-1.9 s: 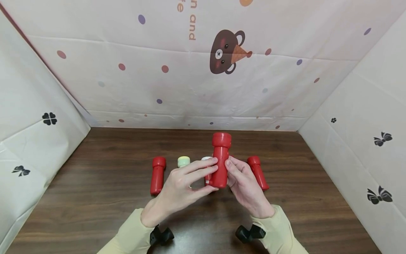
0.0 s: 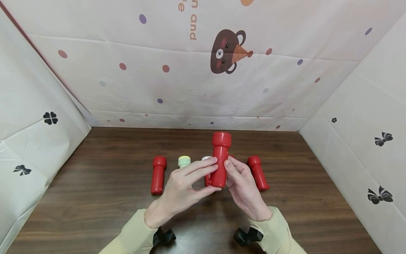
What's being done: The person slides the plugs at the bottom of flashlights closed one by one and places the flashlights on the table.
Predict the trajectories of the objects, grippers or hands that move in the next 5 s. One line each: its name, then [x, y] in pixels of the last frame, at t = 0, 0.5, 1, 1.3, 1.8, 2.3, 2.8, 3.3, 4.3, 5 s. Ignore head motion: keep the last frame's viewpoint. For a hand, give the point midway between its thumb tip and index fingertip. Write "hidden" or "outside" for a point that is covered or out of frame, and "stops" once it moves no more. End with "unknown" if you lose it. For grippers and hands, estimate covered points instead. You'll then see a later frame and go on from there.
red flashlight: [220, 159] [221, 157] [215, 162] [212, 164] [209, 163] [212, 163] [227, 160] [245, 155] [271, 159] [278, 167]
left hand: [221, 180] [220, 177] [207, 161] [202, 157] [205, 159] [208, 160] [222, 154] [240, 144] [267, 147] [274, 155]
right hand: [221, 161] [221, 158] [216, 162] [212, 165] [207, 169] [213, 168] [227, 164] [246, 157] [272, 160] [280, 168]

